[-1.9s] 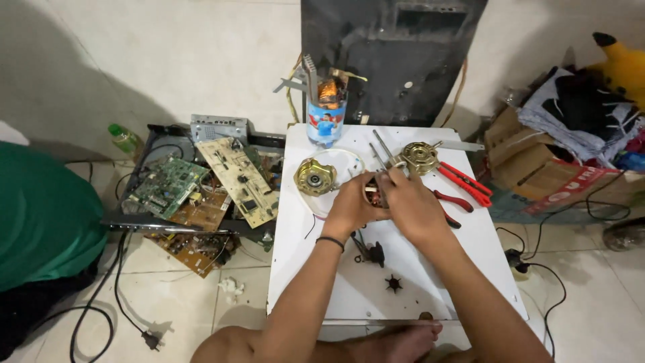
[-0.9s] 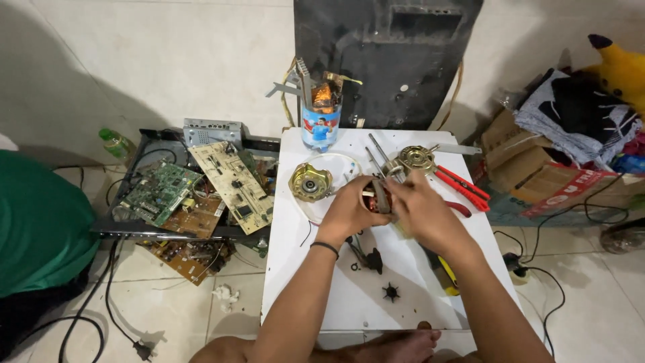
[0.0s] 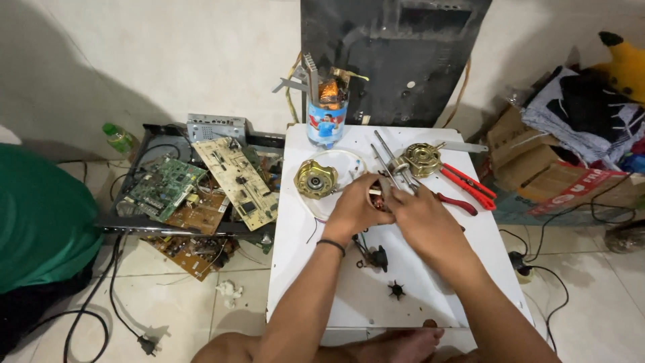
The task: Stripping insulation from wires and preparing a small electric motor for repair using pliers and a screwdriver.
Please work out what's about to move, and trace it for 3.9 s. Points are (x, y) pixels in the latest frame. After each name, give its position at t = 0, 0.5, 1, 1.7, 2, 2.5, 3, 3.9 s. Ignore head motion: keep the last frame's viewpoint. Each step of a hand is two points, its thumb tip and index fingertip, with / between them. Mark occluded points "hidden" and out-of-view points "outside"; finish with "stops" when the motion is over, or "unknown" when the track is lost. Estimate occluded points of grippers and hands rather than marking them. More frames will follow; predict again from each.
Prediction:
piece of brown sandpaper: (389, 196) (391, 201) (393, 207) hidden hidden hidden hidden (390, 208)
right hand: (402, 218)/(387, 206) (391, 206)/(385, 191) (409, 223)/(392, 216) (400, 209)/(384, 195) (401, 217)/(386, 205) (402, 215)/(388, 188) (399, 214)/(395, 208) (407, 228)/(392, 209)

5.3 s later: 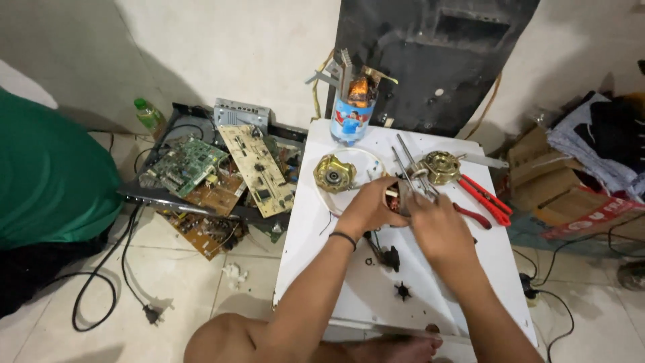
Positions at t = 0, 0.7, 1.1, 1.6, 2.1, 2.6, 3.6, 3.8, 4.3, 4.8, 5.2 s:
right hand: (416, 225)/(408, 202) (409, 221)/(412, 201) (413, 208)/(413, 190) (416, 232)/(407, 215) (416, 225)/(408, 207) (415, 193)/(407, 186) (425, 221)/(413, 210) (416, 192)/(408, 188) (415, 209)/(406, 197) (425, 221)/(412, 206) (426, 223)/(413, 208)

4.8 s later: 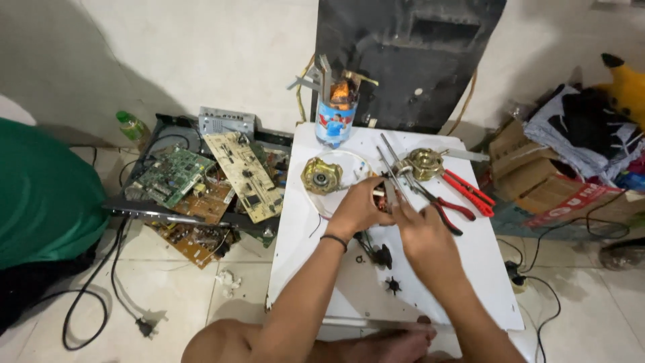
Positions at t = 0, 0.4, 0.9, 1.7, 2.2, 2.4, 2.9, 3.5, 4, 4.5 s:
piece of brown sandpaper: (396, 206) (396, 208) hidden hidden hidden hidden (389, 168) (421, 157) (415, 155) (392, 162)
left hand: (398, 221)/(389, 187) (397, 227)/(390, 191) (399, 220)/(388, 186) (397, 221)/(389, 188) (395, 220)/(385, 188) (395, 218)/(388, 188) (395, 223)/(388, 185) (407, 213)/(399, 170) (403, 205)/(395, 164) (400, 208)/(395, 166)
right hand: (410, 220)/(396, 206) (411, 221)/(397, 208) (396, 193)/(389, 187) (398, 188)/(391, 184) (397, 217)/(391, 207) (394, 197)/(389, 190) (399, 167)/(384, 164) (430, 160)/(425, 148) (424, 161)/(418, 142) (377, 198)/(384, 167)

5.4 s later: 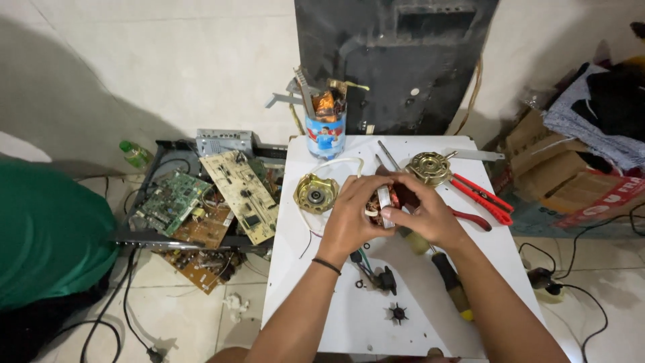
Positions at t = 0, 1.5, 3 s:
piece of brown sandpaper: (389, 174) (391, 173) (405, 190)
right hand: (385, 215)/(384, 182) (399, 179)/(388, 175) (415, 175)/(400, 172)

